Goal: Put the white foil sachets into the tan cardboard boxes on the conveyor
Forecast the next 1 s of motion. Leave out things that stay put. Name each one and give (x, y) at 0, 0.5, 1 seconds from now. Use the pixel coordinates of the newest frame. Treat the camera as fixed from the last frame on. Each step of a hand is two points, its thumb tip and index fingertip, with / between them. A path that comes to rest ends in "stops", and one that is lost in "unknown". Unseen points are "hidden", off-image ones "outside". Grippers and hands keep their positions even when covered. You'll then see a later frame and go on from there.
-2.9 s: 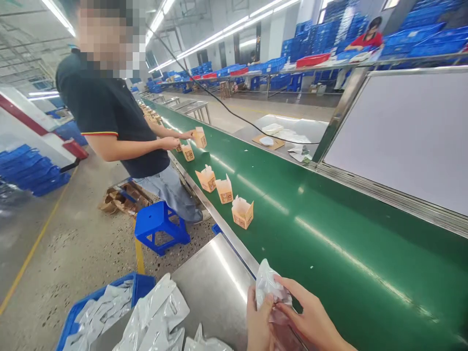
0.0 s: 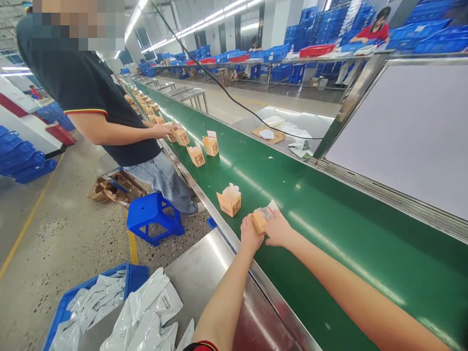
left hand: (264, 235)/(252, 215) (263, 331)/(266, 319) outside/(155, 350)

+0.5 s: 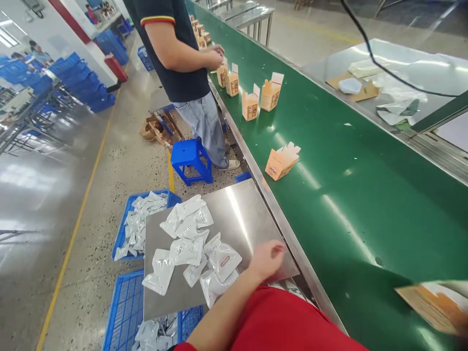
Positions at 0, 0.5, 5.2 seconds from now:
left hand: (280, 253)/(285, 248) (197, 236)/(197, 235) (250, 245)/(253, 246)

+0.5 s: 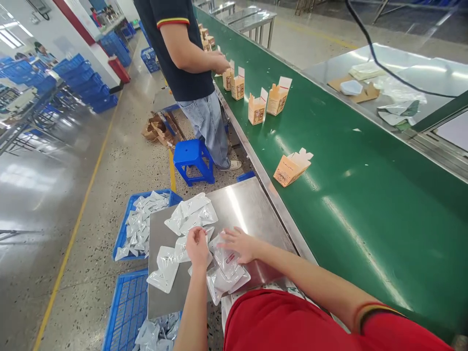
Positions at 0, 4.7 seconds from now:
left hand: (202, 232)/(202, 231) (255, 241)/(258, 242)

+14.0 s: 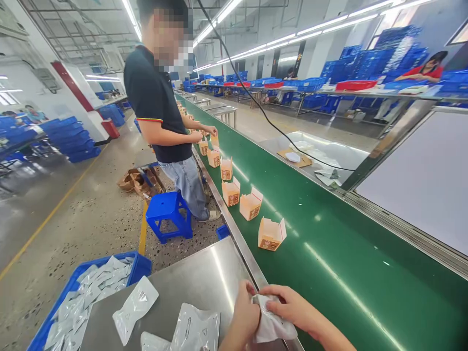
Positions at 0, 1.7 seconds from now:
left hand: (261, 313)/(258, 299) outside

